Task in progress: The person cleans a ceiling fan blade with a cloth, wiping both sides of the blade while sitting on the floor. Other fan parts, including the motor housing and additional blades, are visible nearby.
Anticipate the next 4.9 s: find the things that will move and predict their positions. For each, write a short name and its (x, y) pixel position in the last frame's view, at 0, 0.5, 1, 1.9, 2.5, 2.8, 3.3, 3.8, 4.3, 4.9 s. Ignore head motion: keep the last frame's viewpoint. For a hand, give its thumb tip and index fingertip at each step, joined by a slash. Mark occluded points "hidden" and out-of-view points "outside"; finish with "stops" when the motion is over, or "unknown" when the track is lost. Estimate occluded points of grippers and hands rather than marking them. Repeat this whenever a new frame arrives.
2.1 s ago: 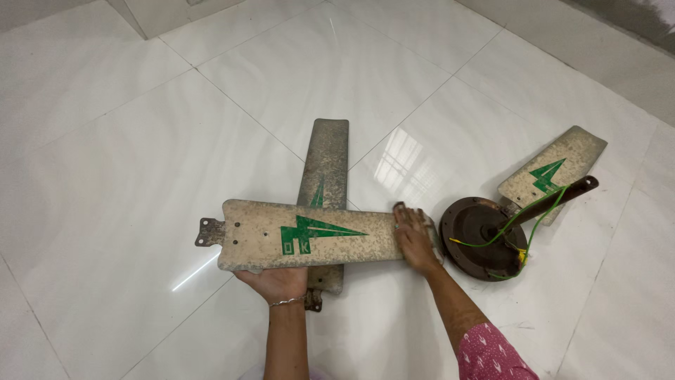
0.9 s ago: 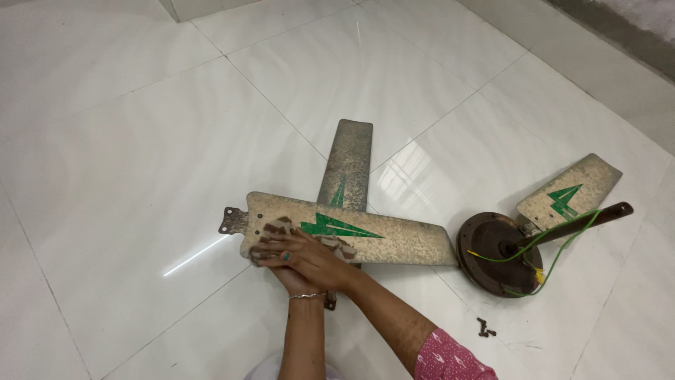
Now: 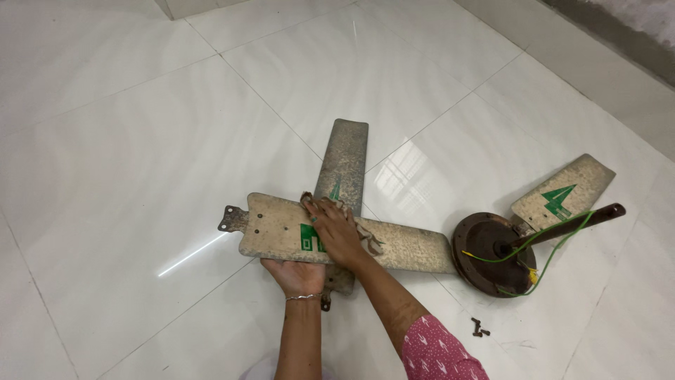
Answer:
brown patterned cloth: (340, 224) (402, 240) (439, 251) (372, 254) (287, 242) (287, 230) (300, 217) (352, 232) (405, 236) (440, 253)
right hand: (316, 220)/(306, 202) (379, 235)/(376, 215) (416, 243)/(426, 224) (346, 252)/(348, 224) (267, 264)/(245, 260) (262, 248)/(242, 238) (272, 220)/(267, 198) (327, 232)/(325, 209) (381, 233)/(386, 213) (420, 239)/(435, 225)

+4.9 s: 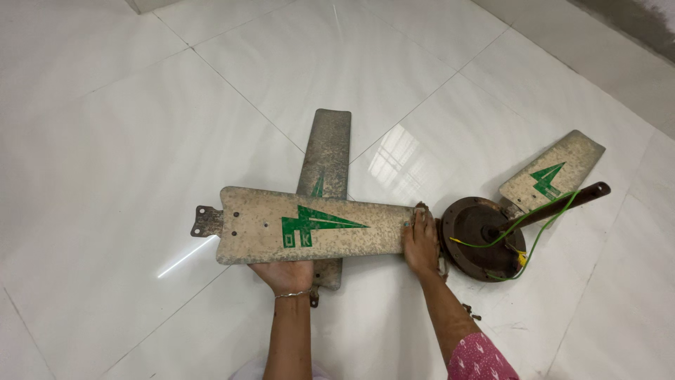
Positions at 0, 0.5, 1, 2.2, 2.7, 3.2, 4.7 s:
brown patterned cloth: (427, 236) (349, 241) (277, 232) (385, 227) (421, 229) (423, 235) (284, 211)
right hand: (406, 223)/(421, 208) (326, 254)/(311, 231) (250, 258)/(229, 243) (359, 223)/(363, 202) (397, 220)/(410, 201) (395, 224)/(414, 207) (254, 220)/(247, 195)

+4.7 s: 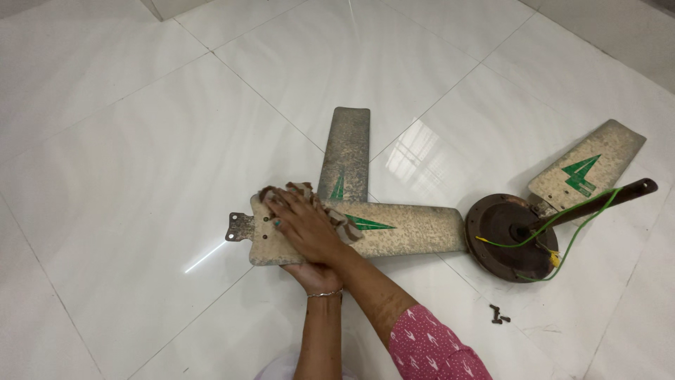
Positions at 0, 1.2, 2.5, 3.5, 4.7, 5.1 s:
speckled beige fan blade: (351, 230) (350, 231) (348, 234) (391, 196) (423, 219) (424, 217)
brown patterned cloth: (307, 212) (419, 227) (404, 246) (408, 180) (388, 226) (383, 227)
left hand: (269, 249)/(292, 212) (268, 243)/(287, 211) (272, 242)/(292, 211) (236, 242)/(262, 202) (301, 241)/(325, 217) (317, 240)/(343, 218)
right hand: (278, 222)/(270, 197) (393, 223)/(395, 204) (372, 252)/(381, 220) (414, 192)/(381, 175) (365, 284)/(360, 222) (363, 285)/(352, 219)

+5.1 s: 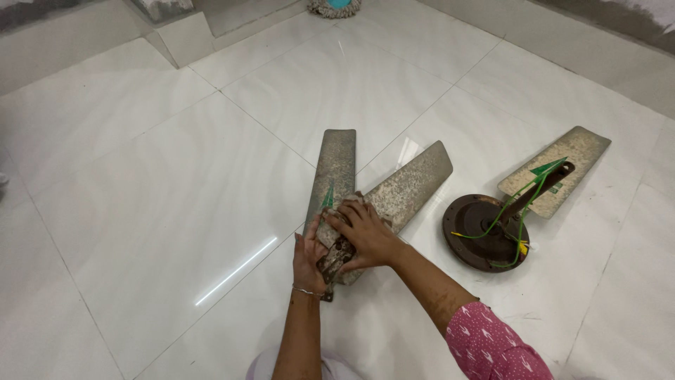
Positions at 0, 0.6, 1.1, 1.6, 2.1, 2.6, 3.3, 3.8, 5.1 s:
speckled beige fan blade: (388, 207) (371, 212) (370, 210) (368, 209) (364, 212) (364, 209) (365, 210) (366, 211) (356, 207)
brown patterned cloth: (353, 218) (328, 227) (328, 230) (358, 213) (329, 217) (377, 213) (389, 211) (352, 222) (378, 213)
left hand: (292, 230)/(320, 215) (287, 234)/(301, 220) (287, 232)/(299, 217) (285, 233)/(299, 218) (284, 232)/(297, 219) (283, 231)/(297, 215) (281, 232)/(296, 217) (284, 232)/(296, 217) (277, 227)/(290, 213)
right hand: (339, 273)/(324, 213) (321, 244)/(303, 225) (321, 245)/(306, 238) (337, 217)/(330, 213) (309, 222)/(301, 214) (367, 216)/(351, 207) (372, 227)/(361, 219) (341, 245)/(335, 240) (359, 224)/(349, 212)

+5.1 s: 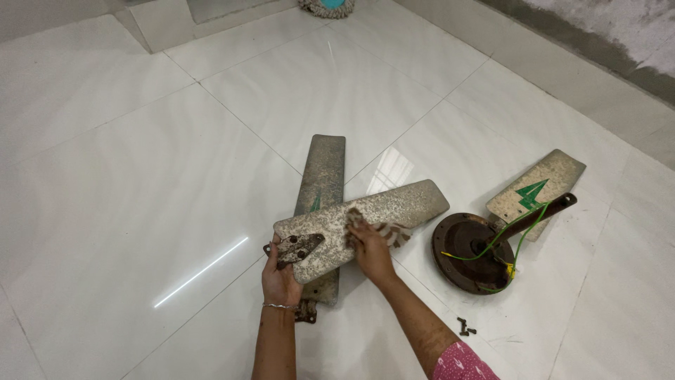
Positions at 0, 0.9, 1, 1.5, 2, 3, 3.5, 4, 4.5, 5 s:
speckled beige fan blade: (358, 225) (345, 226) (337, 224) (331, 228) (327, 224) (328, 226) stops
brown patterned cloth: (377, 230) (379, 216) (363, 219) (339, 213) (343, 219) (335, 220) (393, 216) (325, 209) (388, 214) (337, 212)
left hand: (272, 243)/(286, 227) (273, 249)/(283, 231) (281, 247)/(284, 233) (261, 246)/(267, 235) (288, 248)/(285, 239) (289, 249)/(282, 239) (288, 249)/(279, 239) (287, 251)/(280, 241) (291, 251)/(286, 243) (287, 252)/(278, 242)
right hand: (356, 241)/(346, 228) (362, 225)/(353, 204) (346, 230)/(334, 212) (320, 224)/(305, 206) (328, 228)/(311, 205) (324, 243)/(309, 222) (378, 225)/(370, 206) (319, 228)/(302, 208) (368, 224)/(365, 198) (329, 234)/(315, 211)

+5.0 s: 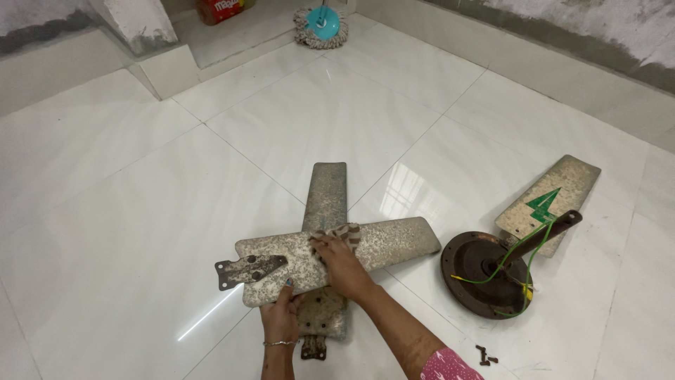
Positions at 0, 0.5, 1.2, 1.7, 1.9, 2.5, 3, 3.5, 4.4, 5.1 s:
brown patterned cloth: (336, 240) (393, 240) (407, 243) (370, 251) (361, 250) (368, 243) (377, 235) (376, 255) (373, 251) (419, 245)
right hand: (329, 263)/(314, 241) (359, 249)/(370, 226) (391, 263)/(383, 237) (364, 271)/(346, 251) (356, 277)/(336, 257) (350, 259)/(338, 242) (368, 252)/(357, 231) (362, 278)/(349, 249) (359, 265)/(349, 240) (395, 248)/(392, 230)

